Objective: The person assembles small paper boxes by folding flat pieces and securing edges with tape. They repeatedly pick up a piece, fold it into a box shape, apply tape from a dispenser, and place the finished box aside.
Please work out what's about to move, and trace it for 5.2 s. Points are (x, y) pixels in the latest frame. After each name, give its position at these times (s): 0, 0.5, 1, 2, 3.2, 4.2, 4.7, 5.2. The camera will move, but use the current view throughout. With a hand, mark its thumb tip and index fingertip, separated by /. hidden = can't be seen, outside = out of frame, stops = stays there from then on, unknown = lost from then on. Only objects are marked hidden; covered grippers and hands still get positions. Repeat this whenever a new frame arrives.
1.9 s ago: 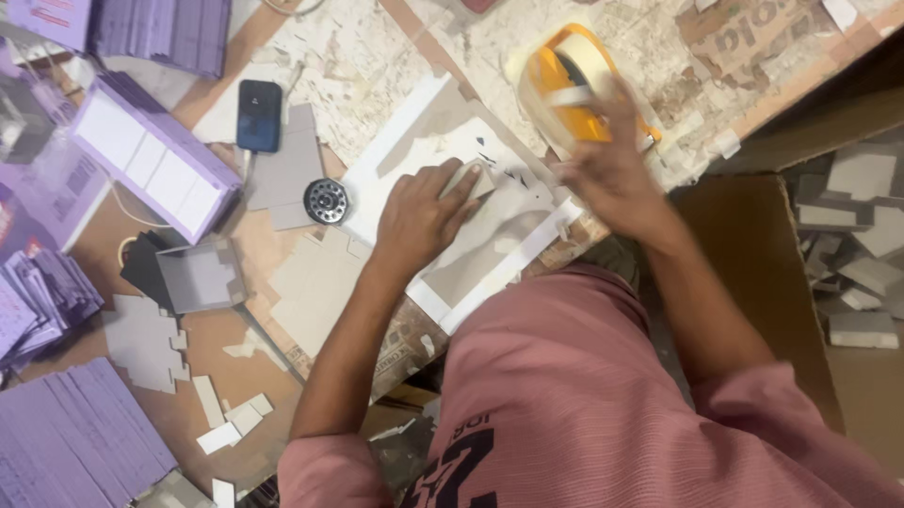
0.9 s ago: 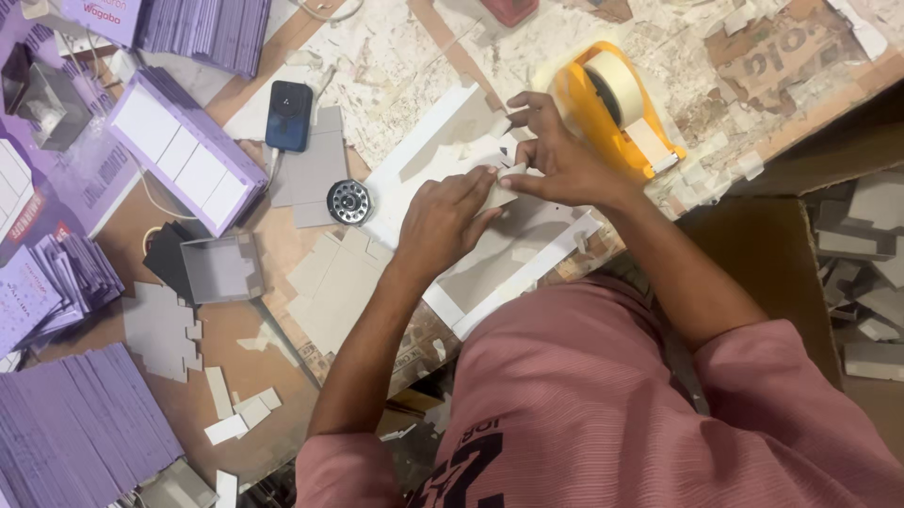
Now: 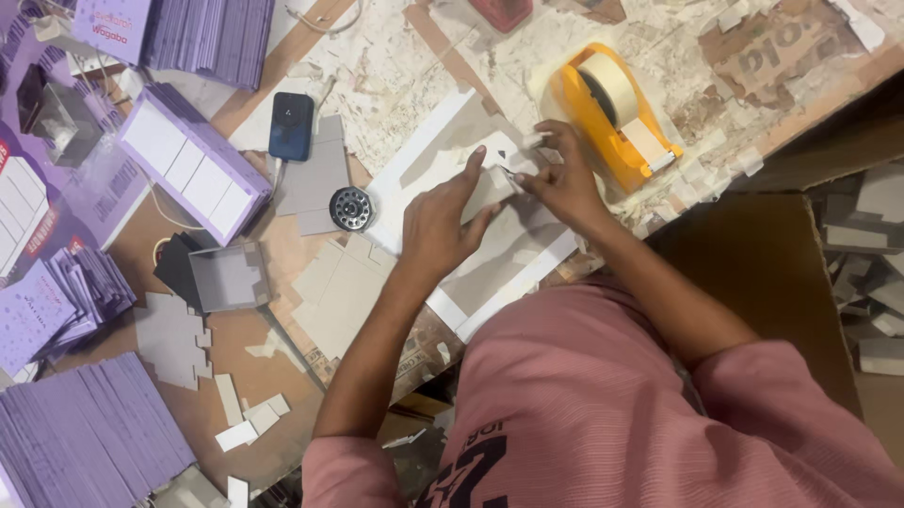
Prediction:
small grey cardboard box: (489, 190) (481, 199) (500, 212) (506, 218) (500, 211) (493, 210) (492, 188) (510, 214)
strip of masking tape: (530, 141) (521, 153) (512, 165) (526, 209) (522, 200) hidden hidden hidden
left hand: (498, 210)/(478, 144) (488, 184)/(432, 166) (501, 242)/(510, 193) (504, 239)/(515, 194) (500, 239)/(510, 185) (501, 238)/(504, 192) (503, 259)/(510, 243) (502, 234)/(510, 191)
right hand: (518, 183)/(537, 134) (514, 250)/(510, 232) (515, 222)/(514, 210) (537, 220)/(549, 158) (507, 218)/(533, 193) (516, 203)/(509, 203) (526, 210)/(526, 157) (530, 227)/(512, 188)

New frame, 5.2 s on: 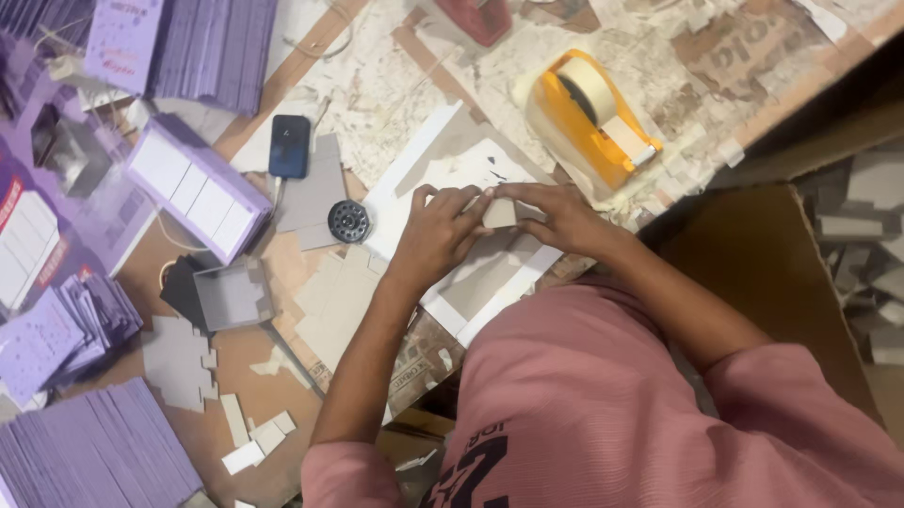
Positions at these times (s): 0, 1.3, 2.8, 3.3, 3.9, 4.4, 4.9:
strip of masking tape: hidden (647, 168) (727, 125) (541, 136) (522, 136) (506, 160) hidden
left hand: (489, 232)/(493, 189) (489, 229)/(494, 191) (489, 227)/(494, 189) (490, 228)/(496, 190) (490, 230)/(495, 191) (492, 232)/(495, 194) (494, 203)/(459, 167)
right hand: (518, 227)/(498, 189) (663, 187)/(663, 188) (698, 167)/(743, 113) (543, 206)/(544, 140) (510, 201)/(526, 130) (513, 205)/(504, 167) (516, 269)/(529, 192)

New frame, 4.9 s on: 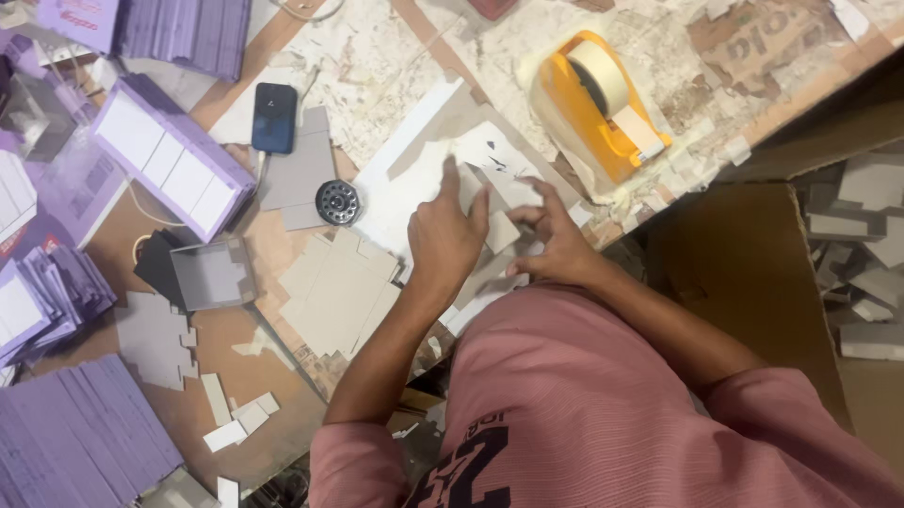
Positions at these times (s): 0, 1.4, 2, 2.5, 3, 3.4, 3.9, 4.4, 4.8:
small grey cardboard box: (487, 214) (503, 211) (506, 209) (820, 178) hidden hidden hidden hidden hidden
small grey cardboard box: hidden hidden hidden hidden (328, 292) (382, 266) (349, 270) (337, 286) (420, 210)
left hand: (488, 189)/(451, 151) (509, 233)/(513, 182) (507, 235)/(513, 178) (413, 246)/(399, 223) (391, 304)/(370, 275) (376, 311)/(373, 314) (305, 342)/(304, 337) (296, 376)/(294, 377) (388, 238)/(380, 233)
right hand: (509, 256)/(522, 177) (524, 216)/(534, 174) (533, 214)/(524, 209) (753, 241)/(753, 219) (748, 214)/(748, 207) (457, 247)/(445, 219) (409, 248)/(411, 197) (388, 264)/(376, 173) (464, 190)/(439, 169)

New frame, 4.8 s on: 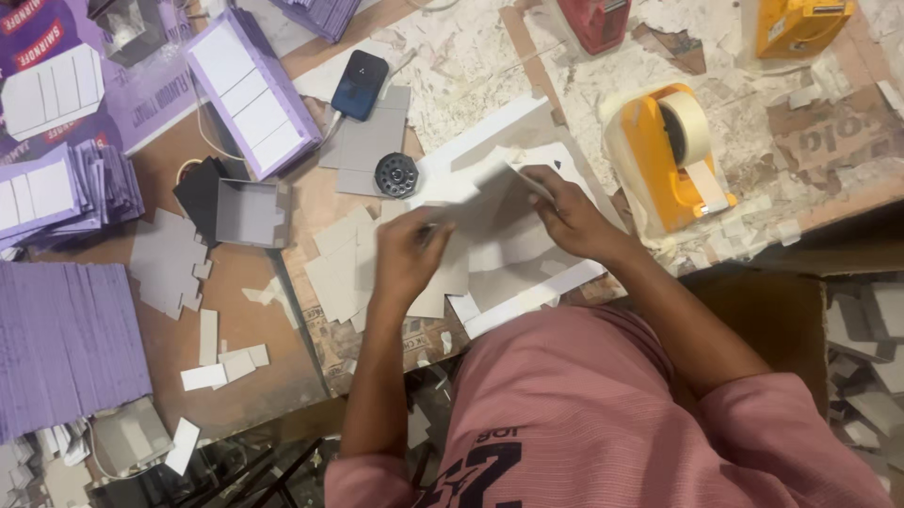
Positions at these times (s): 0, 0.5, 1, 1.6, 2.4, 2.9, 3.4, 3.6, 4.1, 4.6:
small grey cardboard box: (487, 209) (528, 194) stops
strip of masking tape: hidden hidden hidden hidden (707, 213) (747, 174) (669, 157) (638, 150) (560, 132) (532, 141)
left hand: (448, 227)/(441, 220) (517, 208)/(524, 173) (519, 215)/(537, 184) (522, 219)/(534, 188) (521, 220)/(530, 183) (522, 226)/(533, 187) (520, 227)/(532, 186) (520, 222)/(531, 181) (525, 231)/(535, 190) (525, 233)/(531, 178)
right hand: (535, 203)/(519, 176) (548, 209)/(542, 168) (547, 212)/(538, 165) (698, 179)/(703, 185) (716, 225)/(748, 222) (718, 201)/(719, 196) (721, 233)/(726, 232) (785, 231)/(802, 211) (558, 197)/(582, 129) (538, 184)/(546, 110)

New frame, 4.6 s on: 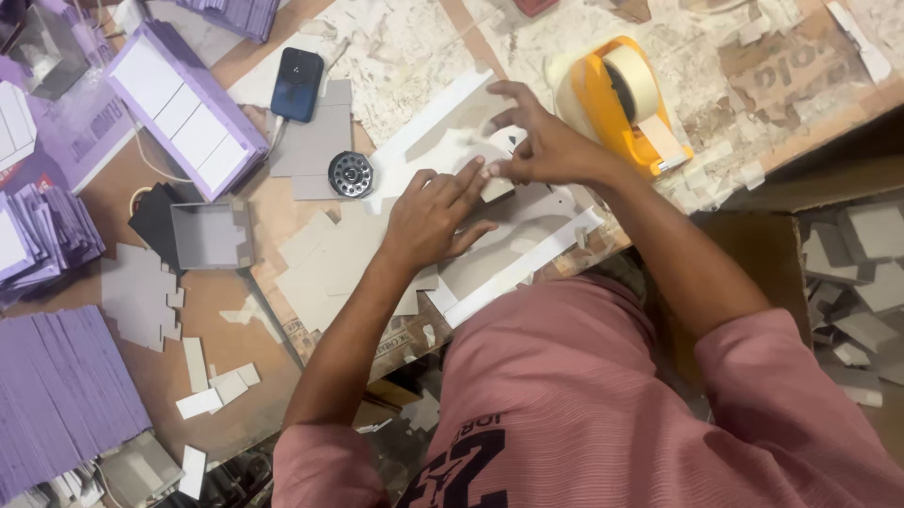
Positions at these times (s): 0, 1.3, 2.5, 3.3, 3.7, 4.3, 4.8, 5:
small grey cardboard box: (490, 183) (492, 176) (494, 177) (482, 219) (484, 222) (508, 214) stops
strip of masking tape: (483, 127) hidden (511, 146) hidden hidden (525, 166) stops
left hand: (491, 225)/(487, 168) (482, 208)/(473, 157) (499, 197)/(494, 154) (481, 167)/(466, 154) (472, 176)/(489, 161) (507, 237)/(518, 187) (519, 235)/(533, 191) (523, 235)/(531, 192)
right hand: (496, 172)/(493, 92) (515, 172)/(537, 131) (510, 171)/(508, 162) (478, 295)/(483, 253) (474, 290)/(491, 242) (521, 215)/(521, 207) (519, 219)/(519, 198) (519, 220)/(518, 200)

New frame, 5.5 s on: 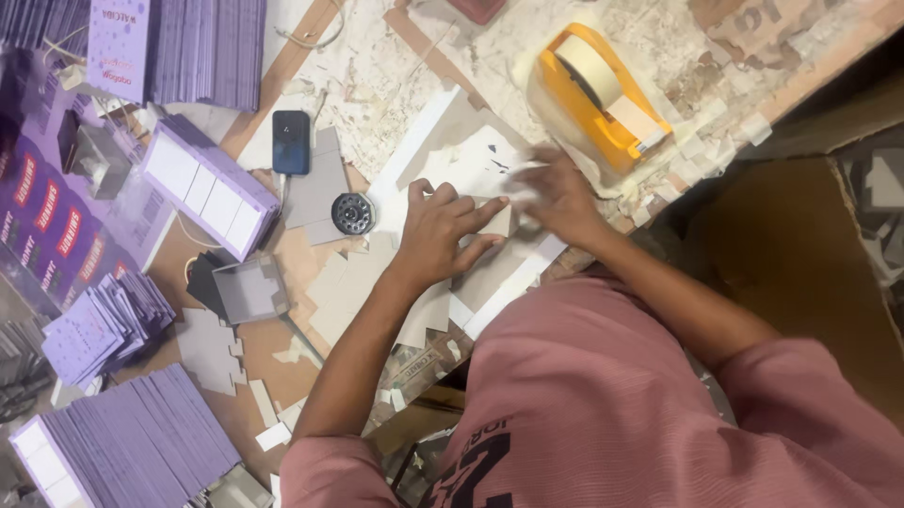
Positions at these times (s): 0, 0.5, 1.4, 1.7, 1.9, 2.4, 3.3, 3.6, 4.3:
small grey cardboard box: (493, 220) (492, 223) (487, 222) (490, 221) (490, 222) (470, 198) (494, 214) stops
strip of masking tape: (520, 175) (520, 198) (498, 213) hidden hidden hidden hidden hidden hidden
left hand: (500, 242)/(504, 200) (498, 241)/(503, 200) (499, 246)/(495, 198) (498, 245)/(493, 199) (498, 246)/(492, 202) (513, 258)/(509, 241) (491, 238)/(497, 200) (490, 240)/(497, 201) (496, 241)/(498, 208)
right hand: (517, 210)/(526, 171) (519, 213)/(526, 170) (502, 218)/(506, 212) (515, 217)/(509, 215) (521, 216)/(513, 211) (525, 187)/(517, 152) (524, 231)/(511, 210) (522, 231)/(508, 208) (650, 107)/(647, 120)

